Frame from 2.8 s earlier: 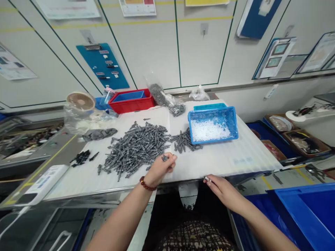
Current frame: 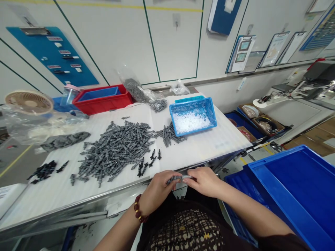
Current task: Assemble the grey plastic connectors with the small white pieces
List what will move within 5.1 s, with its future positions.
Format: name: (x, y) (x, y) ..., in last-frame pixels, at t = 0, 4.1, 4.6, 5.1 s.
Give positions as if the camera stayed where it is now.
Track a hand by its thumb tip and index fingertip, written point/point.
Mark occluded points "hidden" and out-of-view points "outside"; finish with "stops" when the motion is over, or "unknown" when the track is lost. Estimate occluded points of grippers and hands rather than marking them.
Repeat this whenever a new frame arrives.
metal tweezers: (186, 177) (213, 122) (208, 122) (210, 118)
right hand: (183, 179)/(191, 182) (223, 121)/(219, 120) (215, 121)/(213, 120) (216, 120)/(212, 122)

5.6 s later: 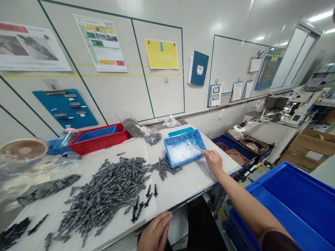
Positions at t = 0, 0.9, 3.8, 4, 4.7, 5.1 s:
metal tweezers: (198, 148) (202, 160) hidden (176, 217) (201, 151) (201, 150)
right hand: (203, 153)/(200, 151) (205, 162)/(202, 160) unknown

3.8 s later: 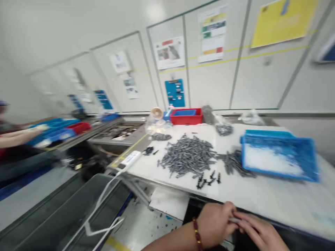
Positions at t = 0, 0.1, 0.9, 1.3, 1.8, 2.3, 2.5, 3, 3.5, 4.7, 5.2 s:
metal tweezers: hidden (239, 221) (311, 176) (309, 174) (265, 172) (260, 168) (268, 163) (263, 151) (259, 150) (276, 158) (256, 191)

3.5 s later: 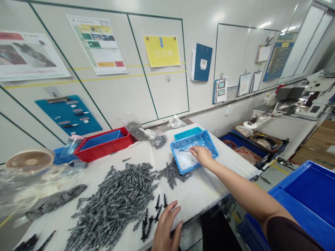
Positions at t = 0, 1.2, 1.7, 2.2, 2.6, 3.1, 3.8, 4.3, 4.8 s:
metal tweezers: (185, 151) (196, 152) (192, 194) (189, 182) (187, 174) (188, 149) stops
left hand: (177, 222)/(180, 208) (175, 212)/(177, 200) (177, 202)/(173, 206) (188, 216)/(189, 223) (175, 215)/(172, 199) (179, 224)/(182, 212) (180, 226)/(183, 214) (181, 226)/(185, 216) (183, 228)/(186, 216)
right hand: (191, 151)/(189, 150) (203, 153)/(199, 154) (199, 187)/(198, 192) (179, 218)/(175, 207) (198, 168)/(194, 173) (191, 148)/(191, 150) (189, 145)/(189, 152) (191, 147)/(192, 152) (191, 146)/(194, 152)

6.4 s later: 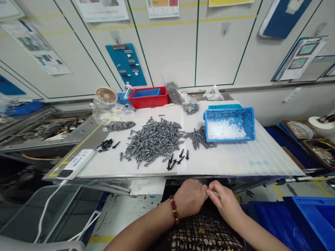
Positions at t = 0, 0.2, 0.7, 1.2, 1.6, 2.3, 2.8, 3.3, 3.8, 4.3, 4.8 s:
metal tweezers: (209, 191) (208, 191) (214, 158) (208, 149) stops
black plastic connector: (170, 161) (170, 161) (170, 161) (171, 157) (164, 149) (164, 153) (163, 150) stops
left hand: (207, 194)/(204, 195) (206, 193)/(204, 192) (160, 167)/(168, 165) (165, 163)/(169, 163) (165, 151)/(165, 151) (165, 150)/(162, 151) (166, 151)/(161, 150) stops
right hand: (208, 189)/(209, 194) (206, 186)/(207, 191) (225, 157)/(224, 162) (217, 147)/(216, 151) stops

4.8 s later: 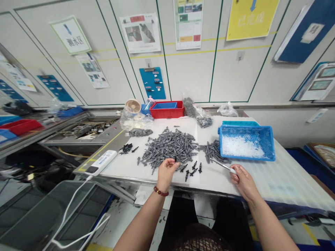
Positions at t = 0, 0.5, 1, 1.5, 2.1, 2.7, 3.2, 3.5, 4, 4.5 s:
metal tweezers: (224, 165) (223, 165) (223, 165) (223, 166) (222, 165) (223, 166) (223, 166) (223, 166) (224, 162) (255, 146)
black plastic connector: (176, 160) (176, 160) (178, 162) (180, 163) (181, 164) (182, 164) (184, 167) (187, 167) stops
left hand: (180, 162)/(174, 161) (181, 163)/(175, 162) (181, 164)/(177, 164) (181, 166)/(178, 165) (181, 166)/(179, 167) (181, 166)/(180, 167) (182, 168)/(182, 168) (189, 169)/(189, 168) (189, 164)/(191, 161) (206, 187)/(210, 183)
right hand: (234, 166)/(231, 167) (234, 166)/(231, 168) (234, 166)/(231, 168) (235, 166)/(231, 168) (234, 166)/(231, 168) (234, 166)/(231, 168) (234, 166)/(231, 168) (234, 166)/(231, 169) (237, 166)/(230, 168) (265, 149)/(261, 152)

